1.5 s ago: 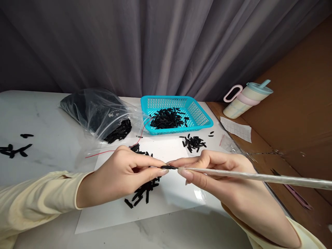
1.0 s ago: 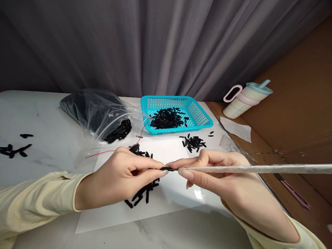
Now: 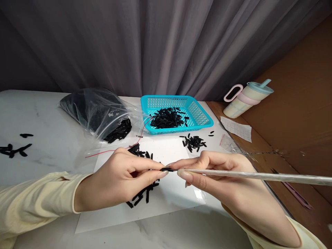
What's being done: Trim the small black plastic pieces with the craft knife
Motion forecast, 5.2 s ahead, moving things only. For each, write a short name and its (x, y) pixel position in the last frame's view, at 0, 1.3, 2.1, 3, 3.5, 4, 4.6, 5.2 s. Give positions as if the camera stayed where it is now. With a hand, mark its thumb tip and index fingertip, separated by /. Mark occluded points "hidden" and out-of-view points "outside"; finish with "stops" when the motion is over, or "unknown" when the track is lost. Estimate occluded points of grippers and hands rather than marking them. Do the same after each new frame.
white craft knife: (249, 176) (194, 212) (251, 176) (222, 154) (215, 155) (219, 152) (276, 167) outside
small black plastic piece: (167, 169) (163, 166) (167, 169) (171, 183) (172, 190) (171, 186) (175, 175) hidden
left hand: (160, 171)/(163, 173) (159, 167)/(158, 175) (160, 172)/(162, 181) (163, 185)/(178, 183) (160, 189)/(178, 187) (161, 187)/(180, 184) (174, 177)/(180, 178) (206, 164)/(210, 161)
right hand: (179, 169)/(199, 186) (184, 184)/(166, 189) (181, 169)/(199, 187) (182, 179)/(201, 183) (182, 188)/(202, 187) (183, 180)/(200, 182) (216, 179)/(220, 188) (246, 233)/(219, 207)

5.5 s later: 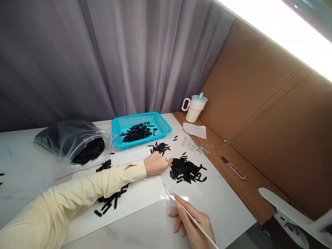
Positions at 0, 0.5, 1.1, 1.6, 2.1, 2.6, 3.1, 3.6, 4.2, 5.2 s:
white craft knife: (193, 219) (189, 216) (184, 212) (155, 216) (147, 189) (142, 169) (137, 177) (138, 177) (128, 174) (128, 174)
handful of black plastic pieces: (106, 166) (106, 166) (106, 166) (106, 166) (106, 166) (106, 166) (106, 171) (108, 176) (106, 169) (107, 171)
left hand: (167, 162)/(169, 161) (164, 160)/(169, 156) (107, 188)/(115, 178) (71, 212)/(91, 185) (110, 188)/(115, 152) (116, 160)/(119, 154) (116, 167)/(121, 156) (120, 176)/(118, 175) (128, 155)/(121, 161) (128, 170)/(121, 181)

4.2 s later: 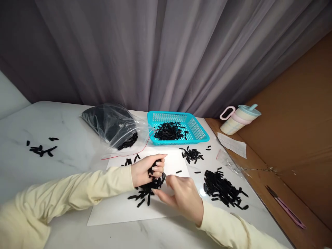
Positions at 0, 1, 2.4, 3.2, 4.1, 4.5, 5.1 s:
handful of black plastic pieces: (154, 167) (154, 170) (157, 173) (158, 178) (157, 180) stops
small black plastic piece: hidden (168, 183) (174, 178) (168, 183) stops
left hand: (166, 154)/(161, 160) (168, 172)/(159, 181) (170, 179)/(162, 187) (170, 171)/(156, 192) (171, 174)/(157, 192) stops
right hand: (158, 186)/(166, 185) (170, 186)/(171, 197) (173, 180)/(178, 184) (170, 185)/(171, 185) stops

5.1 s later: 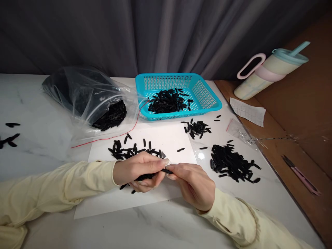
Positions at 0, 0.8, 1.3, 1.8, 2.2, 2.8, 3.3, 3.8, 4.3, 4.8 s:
left hand: (169, 159)/(153, 183) (169, 166)/(154, 184) (168, 167)/(153, 184) (169, 164)/(152, 185) (168, 163)/(153, 185) (168, 162)/(155, 186) (168, 160)/(156, 184) (169, 163)/(156, 181) (171, 167)/(155, 179) (171, 168)/(158, 178)
right hand: (173, 174)/(166, 172) (176, 174)/(167, 172) (176, 175)/(167, 172) (176, 174)/(166, 171) (174, 175)/(166, 173) (175, 176)/(166, 172) (174, 173)/(167, 170) (173, 173)/(169, 168) (174, 175)/(174, 167) (178, 176)/(182, 165)

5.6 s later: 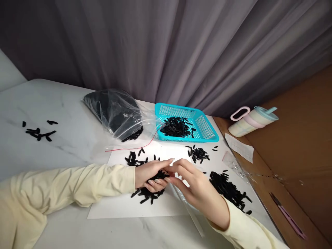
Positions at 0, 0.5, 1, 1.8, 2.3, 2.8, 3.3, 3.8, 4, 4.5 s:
handful of black plastic pieces: (159, 176) (160, 179) (160, 180) (161, 185) stops
small black plastic piece: hidden (178, 177) (178, 179) (185, 184) (178, 185) stops
left hand: (174, 154)/(166, 177) (180, 167)/(175, 186) (180, 172)/(173, 183) (183, 178)/(167, 190) (182, 177)/(165, 192) (181, 176)/(163, 191) (181, 176)/(163, 191) (181, 176)/(164, 192) stops
right hand: (171, 176)/(166, 176) (183, 174)/(183, 184) (182, 183)/(180, 182) (182, 185)/(188, 185) (178, 187)/(180, 189) (182, 188)/(179, 182) stops

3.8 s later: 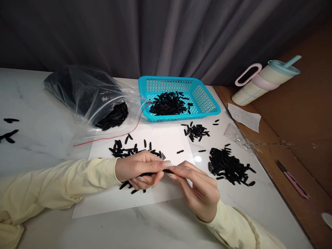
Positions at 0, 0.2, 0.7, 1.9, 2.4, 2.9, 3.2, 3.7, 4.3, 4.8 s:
handful of black plastic pieces: (147, 174) (147, 174) (147, 175) (147, 175) (148, 175) (147, 173) (147, 173) (147, 171) (149, 165) (149, 165)
small black plastic piece: (168, 171) (168, 171) (169, 173) (169, 174) (170, 176) (169, 174) (169, 173) (172, 173) (172, 176) (172, 177)
left hand: (170, 162)/(152, 182) (170, 162)/(153, 182) (171, 164)/(153, 183) (171, 166)/(156, 184) (170, 169)/(158, 184) (170, 165)/(158, 181) (170, 165)/(158, 180) (171, 170)/(160, 177) (172, 178)/(160, 175) (173, 177)/(160, 175)
right hand: (174, 173)/(166, 171) (174, 173)/(165, 171) (174, 174)/(167, 171) (176, 174)/(169, 171) (179, 175)/(171, 173) (176, 178)/(170, 172) (176, 181)/(170, 172) (176, 176)/(174, 168) (177, 182)/(174, 168) (178, 182)/(174, 168)

